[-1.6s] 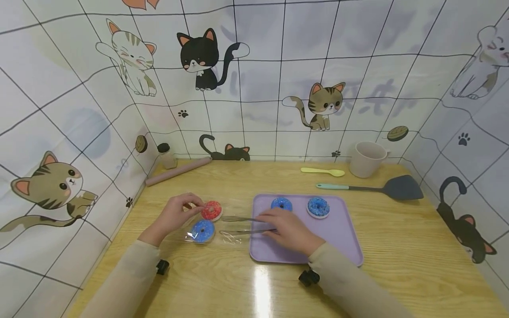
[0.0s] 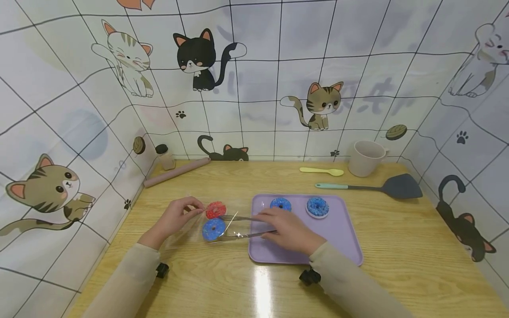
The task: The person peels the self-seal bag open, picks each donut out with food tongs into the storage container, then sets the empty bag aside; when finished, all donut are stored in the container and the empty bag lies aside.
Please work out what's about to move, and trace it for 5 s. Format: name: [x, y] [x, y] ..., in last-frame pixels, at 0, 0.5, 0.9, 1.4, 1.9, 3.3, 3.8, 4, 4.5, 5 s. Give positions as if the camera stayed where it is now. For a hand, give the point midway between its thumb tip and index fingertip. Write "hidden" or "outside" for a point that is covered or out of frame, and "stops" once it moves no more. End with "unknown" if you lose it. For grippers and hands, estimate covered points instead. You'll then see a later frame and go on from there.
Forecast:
metal food tongs: [250, 227] [266, 227] [290, 228] [322, 229] [357, 236] [346, 230] [295, 219] [279, 219] [259, 214] [250, 215]
blue sprinkled donut: [214, 230] [229, 227] [252, 224] [281, 223] [313, 226] [322, 233] stops
right hand: [259, 227] [275, 228] [300, 230] [335, 233] [369, 240] [354, 233] [303, 221] [288, 220] [265, 215] [257, 216]

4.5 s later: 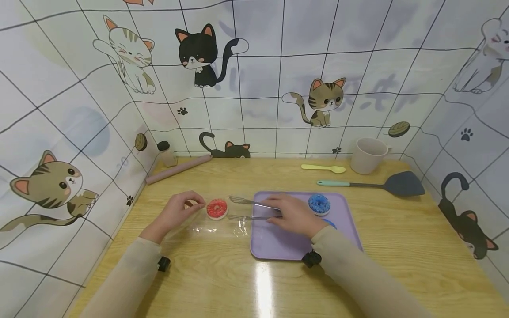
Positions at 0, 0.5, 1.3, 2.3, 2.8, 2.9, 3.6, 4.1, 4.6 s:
metal food tongs: [261, 211] [252, 212] [248, 213] [275, 219] [307, 227] [313, 231] [324, 241] [345, 231] [383, 218]
red sprinkled donut: [216, 208] [216, 208] [214, 209] [239, 214] [267, 219] [272, 222] [283, 231] stops
left hand: [207, 205] [208, 206] [208, 207] [204, 208] [202, 208] [202, 208] [202, 210] [198, 213] [197, 216]
right hand: [267, 212] [258, 213] [255, 214] [286, 222] [316, 231] [323, 234] [334, 244] [354, 237] [391, 225]

